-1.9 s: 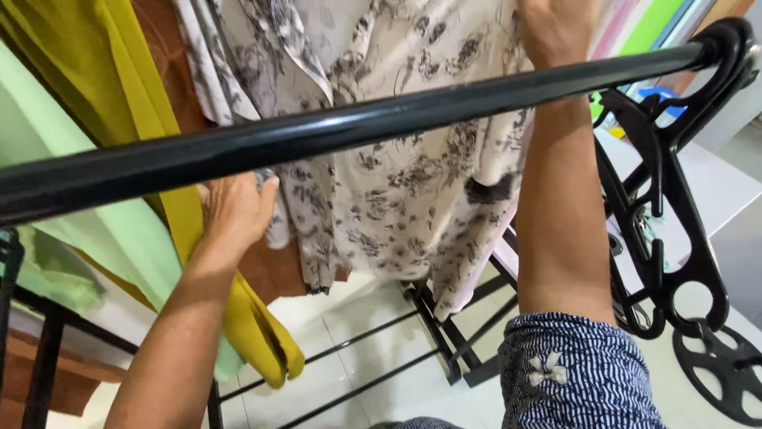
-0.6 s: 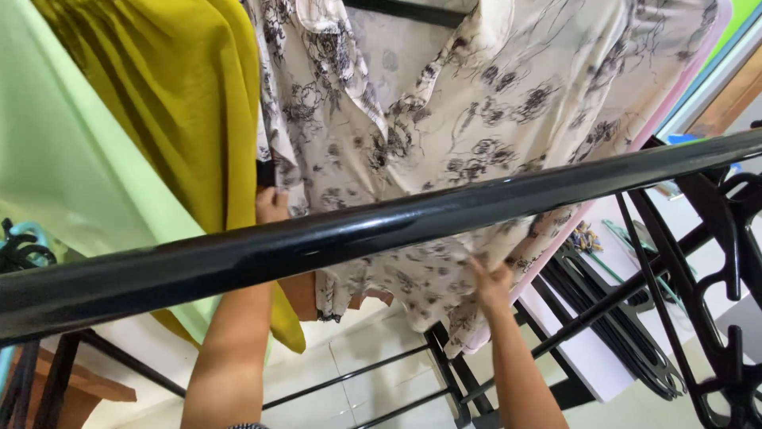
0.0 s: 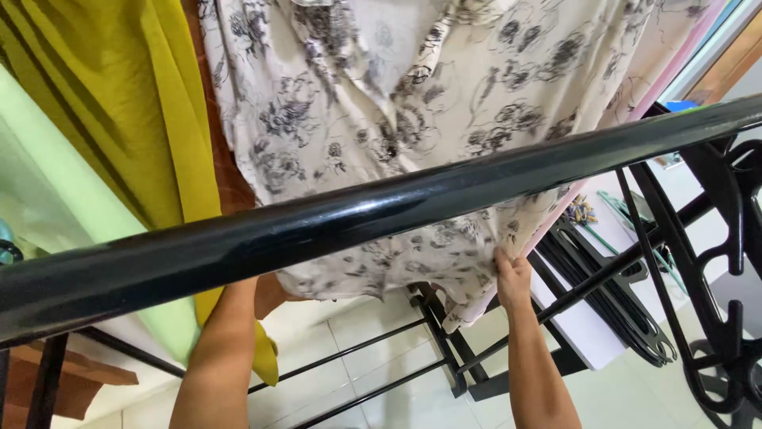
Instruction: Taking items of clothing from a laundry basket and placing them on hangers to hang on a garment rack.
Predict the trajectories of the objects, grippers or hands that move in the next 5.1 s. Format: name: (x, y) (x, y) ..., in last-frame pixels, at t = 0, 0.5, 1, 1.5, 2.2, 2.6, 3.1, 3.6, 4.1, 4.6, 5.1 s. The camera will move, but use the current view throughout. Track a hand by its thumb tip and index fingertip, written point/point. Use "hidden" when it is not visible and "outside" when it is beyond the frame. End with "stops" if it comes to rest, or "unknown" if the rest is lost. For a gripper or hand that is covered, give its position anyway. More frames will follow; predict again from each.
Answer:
cream floral blouse: (399, 149) (393, 158) (390, 173) (385, 160) (401, 136) (398, 135) (381, 139) (400, 166) (348, 218) stops
left hand: (281, 228)/(275, 220) (284, 290)/(278, 279) (275, 310)/(275, 304) (253, 315)/(257, 312) (277, 298)/(266, 291) (276, 220)/(259, 208) (244, 141)/(243, 141) (261, 177)/(246, 159) (290, 262)/(312, 227) (249, 408)/(238, 387) outside
right hand: (494, 253)/(492, 245) (466, 305)/(467, 297) (464, 335)/(465, 331) (465, 337)/(470, 336) (457, 327)/(474, 301) (484, 225)/(503, 208) (488, 184)/(488, 179) (528, 189)/(531, 186) (487, 240)/(490, 230) (464, 331)/(467, 330) (394, 369)/(392, 362)

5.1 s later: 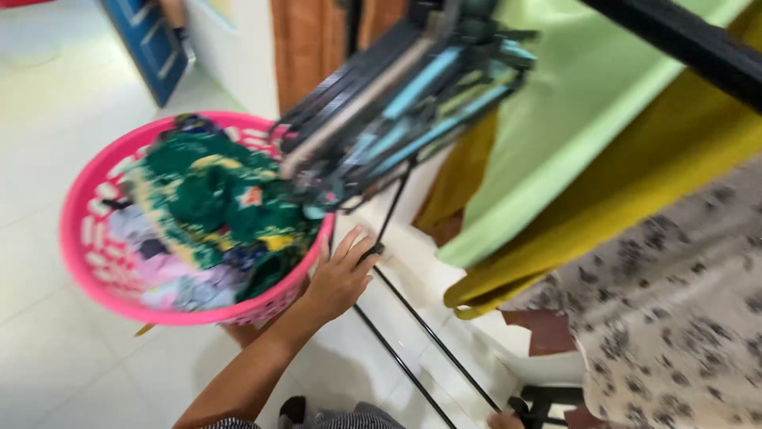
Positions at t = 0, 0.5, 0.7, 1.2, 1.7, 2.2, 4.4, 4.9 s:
light blue patterned shorts: (212, 290) (212, 290) (212, 290) (212, 290) (218, 305) (223, 249) (358, 290) (411, 318)
left hand: (369, 281)/(374, 260) (265, 275)/(262, 251) (209, 272)/(203, 249) (173, 265)/(170, 246) (178, 265)/(178, 249) (175, 256)/(175, 247) (341, 255)/(347, 245) (398, 287)/(412, 274)
right hand: (481, 409)/(483, 404) (385, 287)/(384, 274) (327, 276)/(324, 259) (210, 284)/(198, 277) (219, 302)/(202, 292) (261, 206)/(253, 198) (465, 358)/(463, 321) (503, 415)/(506, 390)

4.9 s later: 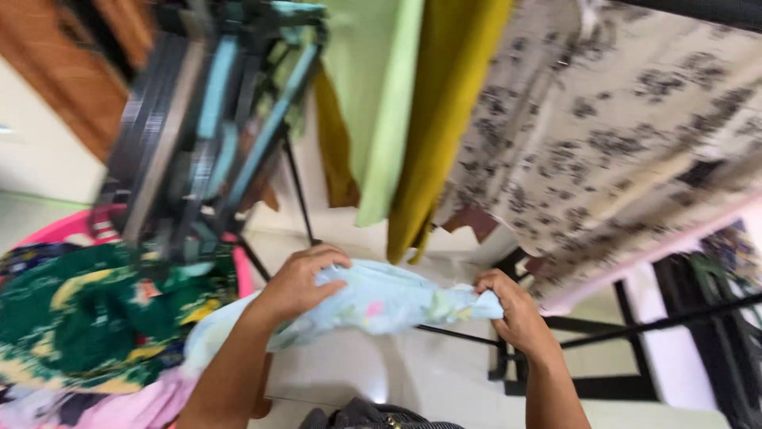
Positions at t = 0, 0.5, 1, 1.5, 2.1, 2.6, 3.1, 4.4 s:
light blue patterned shorts: (369, 304) (436, 282) (447, 324) (453, 356) (513, 377) (452, 333) (453, 308) (438, 335)
left hand: (343, 286)/(346, 266) (404, 261)/(400, 251) (408, 242)/(405, 237) (380, 296)/(368, 286) (490, 359)/(501, 337) (404, 294)/(409, 287) (396, 282)/(408, 276) (405, 270)/(389, 268)
right hand: (490, 309)/(480, 291) (511, 310)/(509, 288) (532, 340)/(532, 337) (556, 374)/(561, 374) (543, 333)/(543, 334) (561, 359)/(556, 355) (528, 327)/(538, 309) (519, 311)/(524, 322)

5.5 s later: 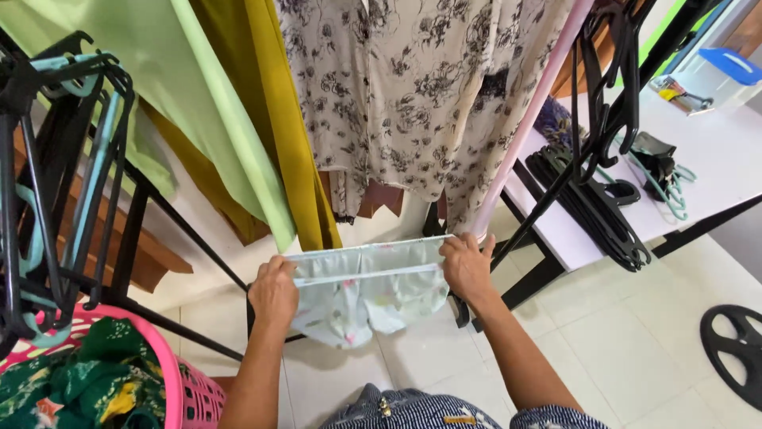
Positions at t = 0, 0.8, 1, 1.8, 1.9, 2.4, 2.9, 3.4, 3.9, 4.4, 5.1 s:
light blue patterned shorts: (367, 296) (367, 283) (368, 284) (351, 297) (345, 295) (306, 323) (284, 335) (293, 334) (280, 332) (268, 301) (302, 299)
black plastic hanger: hidden hidden hidden hidden hidden hidden (88, 148) (74, 131) (208, 156) (381, 268) (359, 277)
left hand: (286, 275)/(292, 267) (284, 261)/(288, 252) (285, 267)/(293, 256) (264, 276)/(271, 270) (262, 280)/(267, 271) (263, 294)/(261, 279) (260, 302)/(258, 288) (261, 305)/(259, 289) (262, 296)/(262, 282) (239, 266)/(238, 250) (277, 255)/(280, 240)
right hand: (447, 260)/(444, 255) (442, 268)/(445, 259) (446, 273)/(447, 260) (431, 278)/(429, 268) (424, 280)/(423, 271) (369, 272)/(359, 256) (121, 197)/(107, 153) (80, 171)/(69, 115) (257, 203)/(240, 151) (444, 302)/(425, 278) (412, 305)/(392, 281)

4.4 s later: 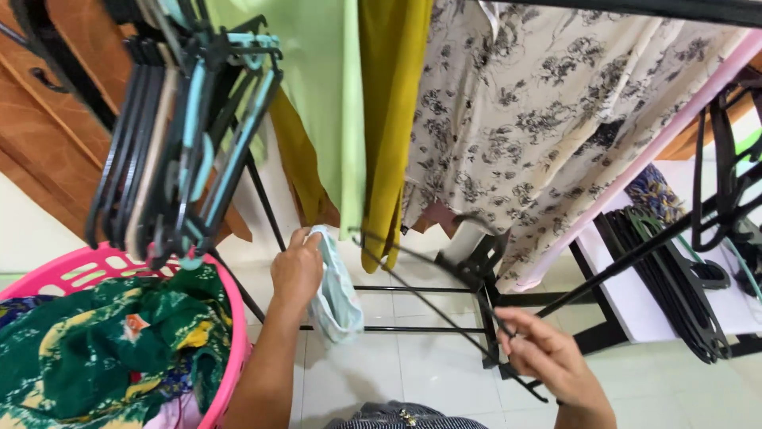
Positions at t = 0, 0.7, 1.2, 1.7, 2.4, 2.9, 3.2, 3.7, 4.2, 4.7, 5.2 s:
light blue patterned shorts: (335, 292) (372, 300) (412, 305) (384, 298) (386, 295) (408, 295) (426, 304) (415, 313) (428, 310) (432, 310) (432, 318)
black plastic hanger: (458, 292) (436, 294) (445, 276) (433, 267) (377, 243) (392, 260) (408, 258) (408, 266) (435, 265) (447, 258) (440, 271)
left hand: (317, 252)/(319, 237) (359, 252)/(364, 239) (406, 256)/(407, 247) (386, 253)/(387, 244) (334, 245)/(335, 236) (346, 261)/(346, 253) (362, 263)/(363, 255) (344, 265)/(351, 256) (360, 265)/(355, 238) (370, 251)/(371, 238) (369, 268)/(368, 258)
right hand: (516, 344)/(500, 314) (482, 337)/(466, 308) (523, 290)/(503, 277) (459, 311)/(445, 299) (467, 292)/(468, 285) (494, 298)/(495, 289) (489, 286)/(486, 267) (464, 290)/(461, 277) (488, 292)/(485, 280) (499, 287)/(494, 276) (502, 315)/(499, 285)

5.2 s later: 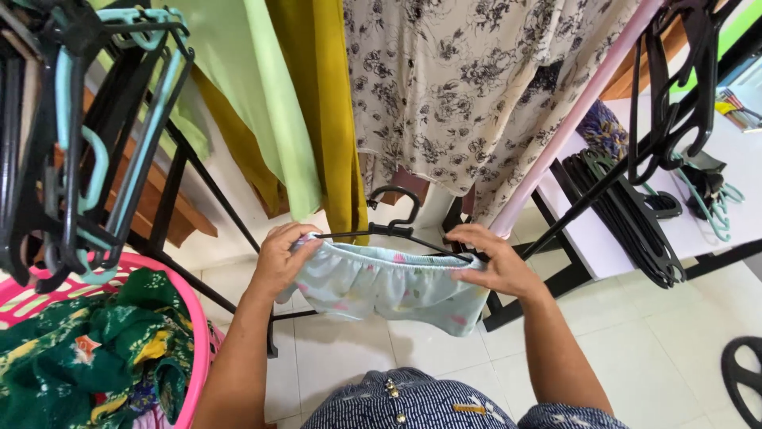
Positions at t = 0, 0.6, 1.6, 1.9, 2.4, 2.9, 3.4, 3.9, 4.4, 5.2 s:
light blue patterned shorts: (387, 284) (382, 282) (400, 248) (419, 235) (407, 226) (403, 240) (397, 223) (375, 219) (391, 240) (401, 260)
black plastic hanger: (388, 236) (385, 220) (438, 161) (485, 134) (435, 136) (408, 152) (394, 124) (340, 112) (388, 163) (410, 197)
left hand: (319, 243)/(317, 234) (307, 237)/(306, 220) (296, 246)/(282, 211) (269, 237)/(269, 233) (272, 193)/(260, 169) (328, 167)/(325, 156) (303, 143)/(305, 132) (266, 145)/(267, 136) (310, 180)/(311, 169) (320, 206)/(323, 190)
right hand: (454, 270)/(449, 241) (467, 253)/(467, 247) (514, 219)/(513, 215) (566, 199)/(567, 194) (522, 191)/(523, 186) (507, 209)/(506, 199) (507, 261)/(506, 231) (502, 279)/(502, 274) (515, 237)/(532, 211) (478, 220)/(481, 215)

